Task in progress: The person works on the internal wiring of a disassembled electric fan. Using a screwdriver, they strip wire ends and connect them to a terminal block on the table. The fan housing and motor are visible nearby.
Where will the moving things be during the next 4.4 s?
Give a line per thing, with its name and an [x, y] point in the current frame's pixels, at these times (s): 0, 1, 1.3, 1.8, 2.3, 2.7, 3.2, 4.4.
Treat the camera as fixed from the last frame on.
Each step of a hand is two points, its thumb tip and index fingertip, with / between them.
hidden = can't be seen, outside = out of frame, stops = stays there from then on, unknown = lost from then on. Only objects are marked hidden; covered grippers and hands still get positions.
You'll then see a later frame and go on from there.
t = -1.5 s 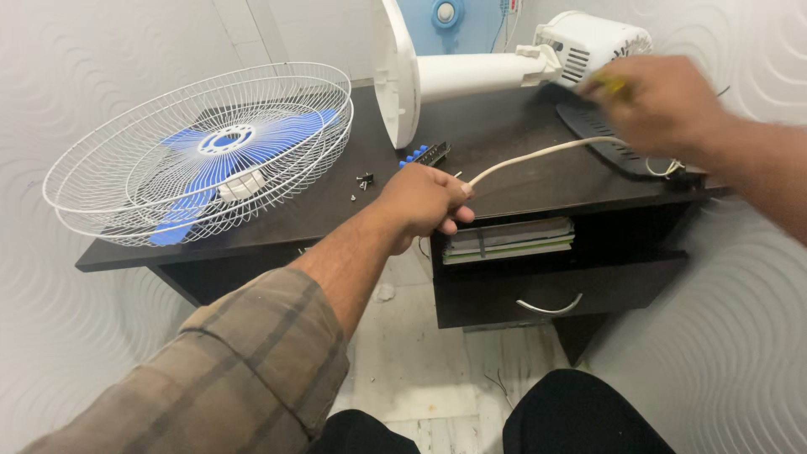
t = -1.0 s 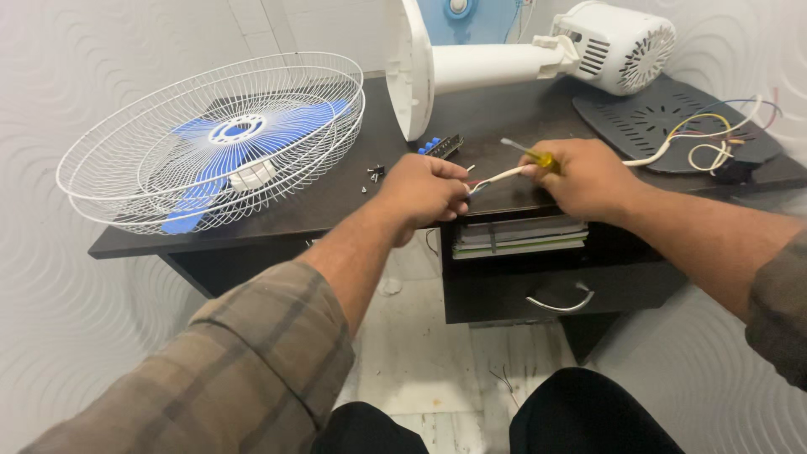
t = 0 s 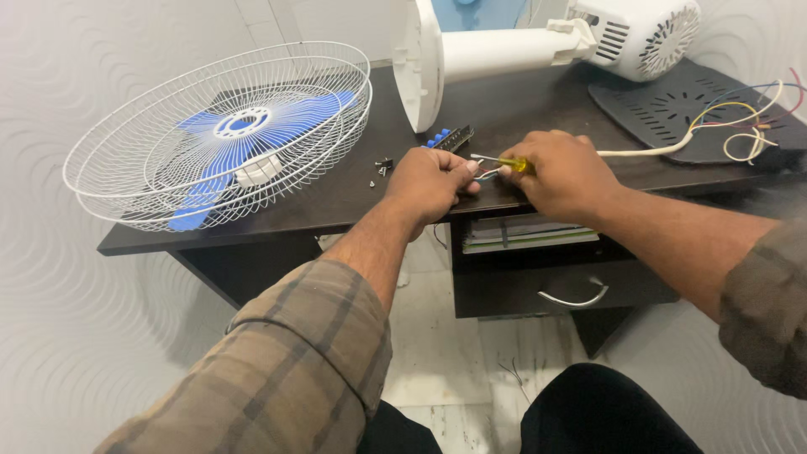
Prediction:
yellow-handled screwdriver: [511, 163] [534, 136] [535, 137] [534, 140] [518, 161] [514, 170] [522, 169] [549, 140]
white sheathed cable with coloured wires: [620, 154] [640, 157] [637, 158] [637, 160] [626, 161] [627, 157] [628, 152] [667, 133]
left hand: [475, 168]/[478, 178] [466, 167]/[472, 182] [464, 168]/[462, 183] [461, 170]/[461, 187] [501, 175]/[483, 181] [496, 186]/[479, 200] [484, 191]/[469, 204] [505, 179]/[485, 179]
right hand: [506, 172]/[507, 167] [517, 155]/[510, 170] [517, 154]/[514, 170] [513, 158]/[514, 171] [506, 176]/[511, 177] [506, 185]/[510, 179] [512, 183]/[518, 183] [541, 159]/[549, 155]

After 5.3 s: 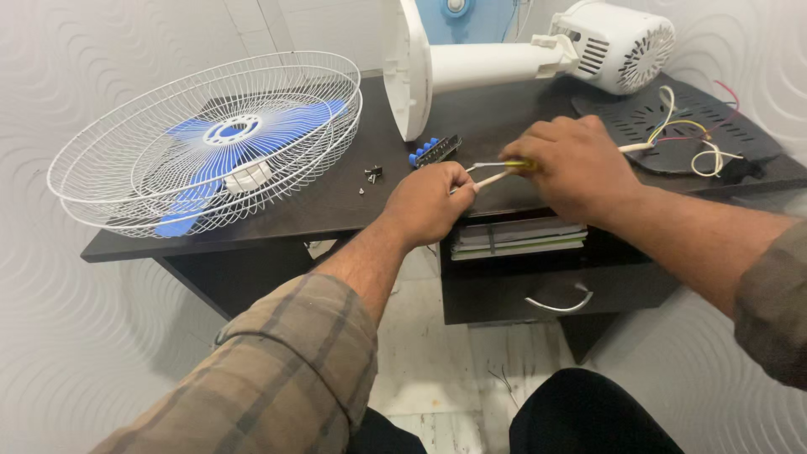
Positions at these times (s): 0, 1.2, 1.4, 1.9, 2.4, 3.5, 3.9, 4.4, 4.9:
yellow-handled screwdriver: [512, 164] [482, 173] [482, 172] [489, 167] [488, 169] [496, 175] [498, 169] [501, 163] [506, 167]
white sheathed cable with coloured wires: [629, 148] [631, 156] [610, 140] [621, 150] [652, 156] [639, 154] [656, 153] [650, 146] [653, 145]
right hand: [513, 170]/[510, 162] [501, 188]/[500, 183] [498, 189]/[501, 183] [500, 191]/[507, 178] [508, 186]/[510, 179] [521, 182]/[519, 178] [521, 181]/[522, 177] [523, 181]/[527, 174] [531, 181]/[528, 170]

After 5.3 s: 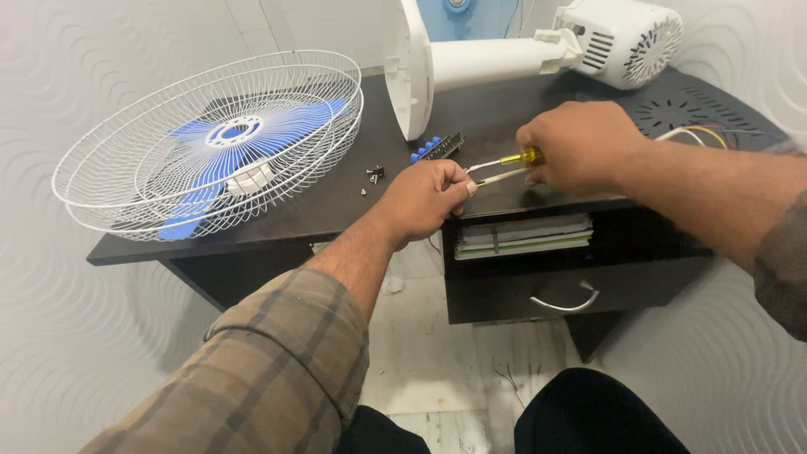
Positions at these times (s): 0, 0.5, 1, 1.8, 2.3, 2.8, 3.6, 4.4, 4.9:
yellow-handled screwdriver: [512, 159] [517, 158] [520, 157] [525, 160] [518, 160] [512, 146] [513, 148] [515, 139] [518, 139]
white sheathed cable with coloured wires: [663, 137] [653, 138] [652, 137] [653, 153] [646, 156] [647, 161] [645, 156] [651, 154] [655, 158]
left hand: [473, 189]/[468, 200] [473, 189]/[468, 198] [472, 188]/[468, 197] [464, 189]/[464, 176] [472, 199]/[467, 177] [464, 185]/[464, 174] [471, 185]/[454, 182] [454, 179]/[452, 184] [472, 166]/[466, 176]
right hand: [535, 182]/[539, 166] [533, 184]/[541, 169] [538, 181]/[543, 165] [513, 183]/[520, 173] [509, 181]/[519, 169] [500, 173]/[501, 172] [497, 172]/[509, 178] [498, 169]/[504, 169] [502, 165]/[506, 168]

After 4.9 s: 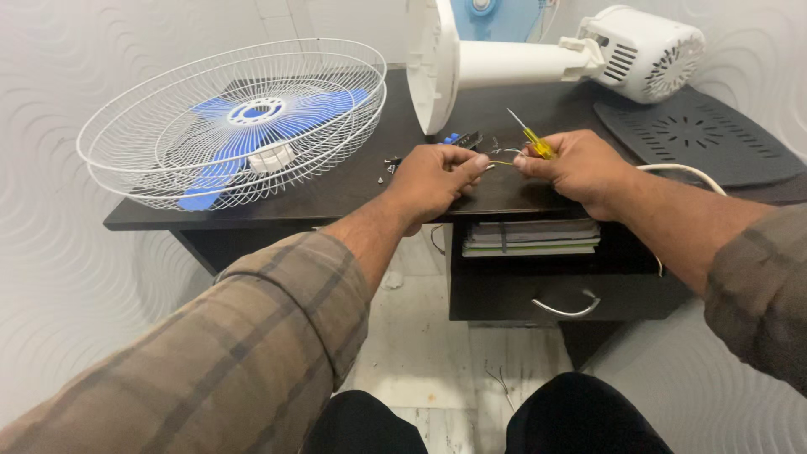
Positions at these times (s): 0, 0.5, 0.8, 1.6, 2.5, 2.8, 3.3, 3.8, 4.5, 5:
white sheathed cable with coloured wires: [668, 166] [666, 161] [672, 159] [667, 161] [667, 163] [664, 160] [664, 162] [662, 160] [667, 167] [657, 180]
left hand: [486, 161]/[479, 172] [487, 179]/[487, 181] [477, 168]/[477, 181] [473, 170]/[472, 176] [470, 148]/[459, 163] [473, 165]/[472, 172] [447, 141]/[453, 172] [490, 156]/[485, 147] [469, 155]/[466, 183] [473, 157]/[470, 142]

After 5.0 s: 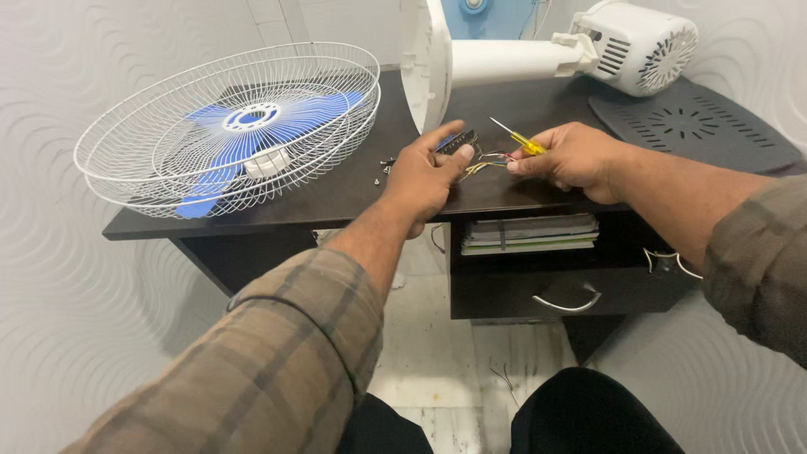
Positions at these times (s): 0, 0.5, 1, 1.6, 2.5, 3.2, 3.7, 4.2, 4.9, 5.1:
white sheathed cable with coloured wires: [656, 177] [668, 159] [668, 160] [671, 162] [671, 163] [672, 162] [661, 180] stops
left hand: [470, 157]/[466, 142] [482, 164]/[484, 156] [467, 153]/[467, 169] [474, 143]/[470, 156] [450, 125]/[468, 174] [477, 149]/[475, 168] [451, 141]/[469, 151] [478, 171]/[475, 176] [453, 132]/[461, 181] [471, 127]/[472, 176]

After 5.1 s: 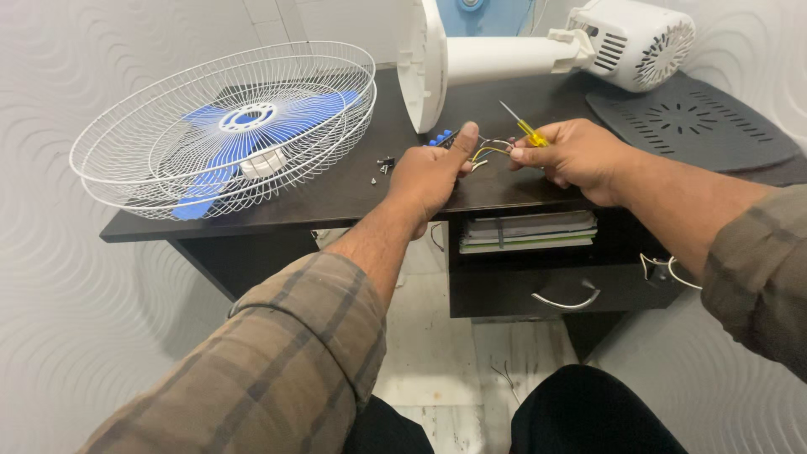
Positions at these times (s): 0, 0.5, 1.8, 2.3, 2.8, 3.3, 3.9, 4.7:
yellow-handled screwdriver: [527, 130] [528, 130] [520, 134] [519, 137] [520, 134] [520, 133] [519, 136] [516, 90]
white sheathed cable with coloured wires: [656, 177] [656, 177] [646, 182] [646, 183] [646, 181] [643, 181] [645, 182] [626, 205]
left hand: [468, 125]/[469, 175] [464, 151]/[467, 177] [477, 160]/[472, 165] [465, 150]/[463, 171] [475, 136]/[458, 183] [491, 175]/[480, 168] [463, 150]/[464, 170] [491, 130]/[481, 127]
right hand: [512, 153]/[511, 158] [515, 152]/[511, 153] [506, 164]/[505, 163] [507, 165]/[505, 165] [506, 164]/[507, 164] [505, 164]/[506, 164] [504, 166]/[506, 166] [499, 129]/[499, 125]

